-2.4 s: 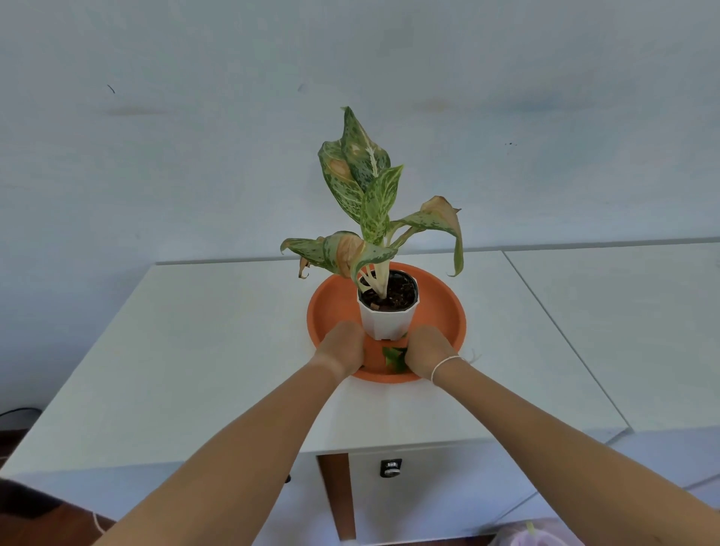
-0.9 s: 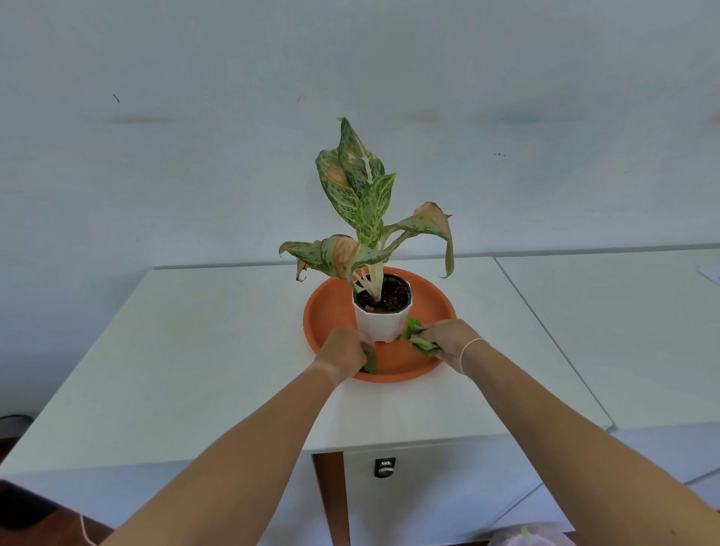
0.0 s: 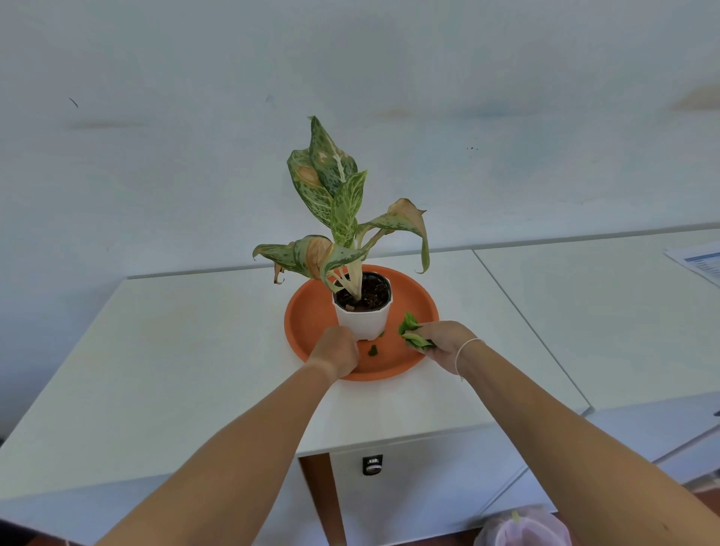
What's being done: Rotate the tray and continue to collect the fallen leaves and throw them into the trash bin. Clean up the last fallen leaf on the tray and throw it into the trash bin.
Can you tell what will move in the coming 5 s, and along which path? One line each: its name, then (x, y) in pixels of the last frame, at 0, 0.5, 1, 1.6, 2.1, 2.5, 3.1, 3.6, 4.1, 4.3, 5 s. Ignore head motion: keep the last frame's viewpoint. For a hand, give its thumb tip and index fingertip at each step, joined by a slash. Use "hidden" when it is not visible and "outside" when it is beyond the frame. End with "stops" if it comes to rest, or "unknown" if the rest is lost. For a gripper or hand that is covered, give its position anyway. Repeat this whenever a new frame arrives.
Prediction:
larger bunch of green leaves: (414, 332) (424, 324) (518, 347) outside outside outside outside outside hidden hidden hidden
smaller bunch of green leaves: (364, 357) (368, 356) (471, 373) outside outside outside outside outside hidden hidden hidden
left hand: (347, 348)/(352, 357) (370, 349)/(375, 344) (496, 365)/(508, 362) (675, 507)/(690, 511) (598, 534)/(605, 538) (592, 533)/(592, 534) (615, 496)/(613, 495) (587, 387)/(587, 375) (389, 345)/(397, 332) (354, 349)/(369, 337) (356, 337)/(330, 299)
right hand: (404, 337)/(402, 333) (415, 326)/(409, 323) (526, 344)/(526, 341) (640, 540)/(636, 525) outside outside (630, 532)/(619, 534) (633, 382)/(624, 372) (414, 320)/(407, 310) (396, 324)/(390, 316) (375, 353)/(377, 344)

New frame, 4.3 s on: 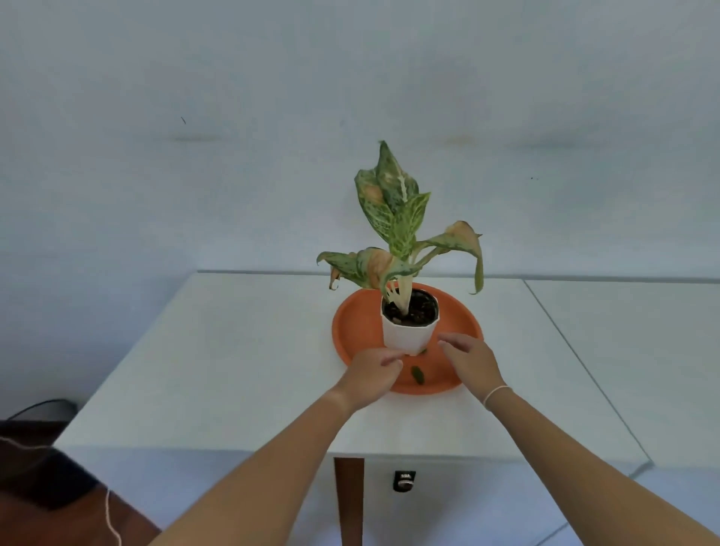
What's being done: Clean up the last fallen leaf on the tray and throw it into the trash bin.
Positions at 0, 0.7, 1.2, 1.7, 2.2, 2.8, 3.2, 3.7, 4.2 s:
plant in white pot: (407, 296) (407, 296) (409, 297) (389, 287) (383, 281) (383, 279) (407, 291) stops
single small green leaf: (417, 375) (417, 369) hidden hidden hidden (430, 331) (475, 336) (477, 349) (477, 361)
left hand: (398, 360)/(413, 351) (400, 350)/(378, 310) (424, 335)/(411, 299) (410, 322)/(389, 290) (406, 316)/(387, 284) (408, 315)/(385, 282) (430, 326)/(407, 292) (428, 332)/(407, 294) (425, 334)/(412, 298)
right hand: (441, 342)/(434, 334) (415, 369)/(418, 361) (429, 364)/(426, 368) (429, 346)/(421, 338) (408, 339)/(401, 334) (425, 328)/(425, 334) (478, 332)/(477, 346) (480, 342)/(484, 358) (475, 352)/(473, 363)

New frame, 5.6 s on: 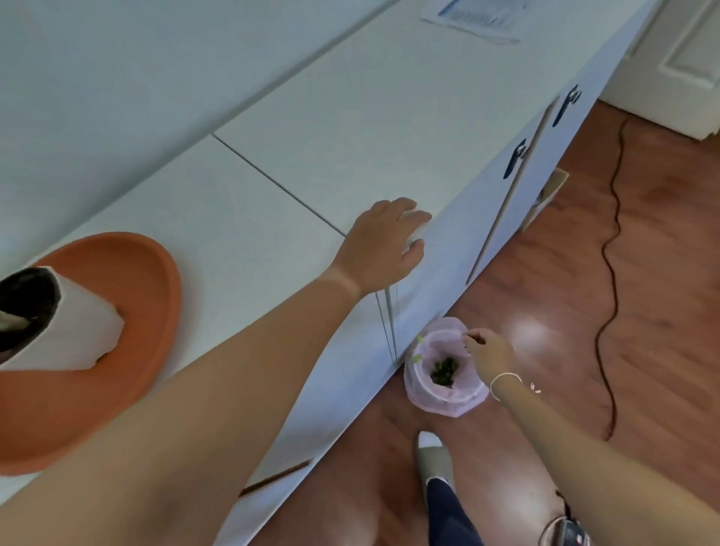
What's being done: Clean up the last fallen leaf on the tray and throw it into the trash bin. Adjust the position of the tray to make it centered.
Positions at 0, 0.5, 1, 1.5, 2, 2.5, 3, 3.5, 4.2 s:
round orange tray: (79, 351) (79, 351) (79, 351) (79, 351) (79, 351) (79, 351) (79, 351) (72, 346) (35, 359)
plant in white pot: (45, 319) (45, 319) (45, 319) (45, 319) (45, 319) (45, 319) (45, 319) (4, 298) outside
left hand: (416, 239)/(422, 213) (415, 240)/(423, 209) (415, 238)/(423, 207) (414, 240)/(422, 208) (394, 245)/(393, 213) (234, 249)/(225, 204) (60, 406)/(58, 362) outside outside
right hand: (464, 337)/(457, 339) (455, 338)/(453, 341) (450, 334)/(449, 336) (450, 336)/(449, 334) (469, 256)/(467, 253) (331, 171)/(333, 158) (146, 294)/(164, 264) (147, 302)/(148, 269) (103, 321)/(115, 275)

